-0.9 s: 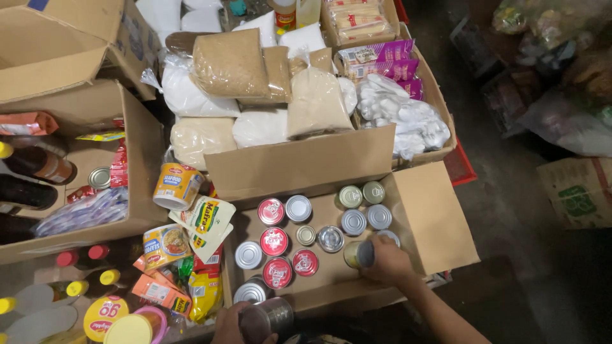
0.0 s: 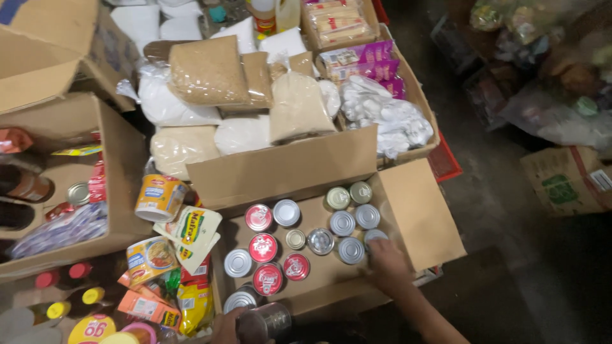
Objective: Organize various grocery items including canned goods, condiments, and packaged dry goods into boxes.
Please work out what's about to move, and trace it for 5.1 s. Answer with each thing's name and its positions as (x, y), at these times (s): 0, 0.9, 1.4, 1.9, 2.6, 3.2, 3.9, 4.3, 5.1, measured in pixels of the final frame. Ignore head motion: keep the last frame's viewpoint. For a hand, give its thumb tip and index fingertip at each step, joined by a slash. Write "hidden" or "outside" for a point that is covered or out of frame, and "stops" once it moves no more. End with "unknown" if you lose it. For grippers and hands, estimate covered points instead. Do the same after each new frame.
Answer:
unlabelled silver can: (265, 323) (272, 314) (276, 308) (291, 308) (305, 290) (319, 217) (312, 213) stops
right hand: (360, 269)/(368, 241) (354, 264)/(365, 240) (348, 284)/(346, 270) (309, 332)/(295, 285) (315, 319)/(309, 262) (325, 233)/(333, 197) (310, 230)/(316, 199) (290, 239)/(293, 215) (239, 268)/(234, 254)

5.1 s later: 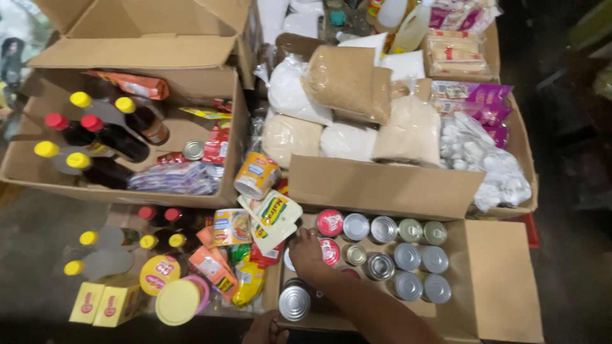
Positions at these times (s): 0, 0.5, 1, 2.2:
silver-topped can with green label: (294, 258) (300, 238) (301, 258) (305, 257)
large silver can: (295, 301) (295, 301) (303, 301) (350, 313)
left hand: (287, 329)/(279, 309) (281, 315)/(276, 297) (307, 321)/(301, 277) (330, 298)/(330, 300)
right hand: (300, 257)/(298, 241) (308, 252)/(310, 224) (307, 266)/(307, 246) outside/(365, 292)

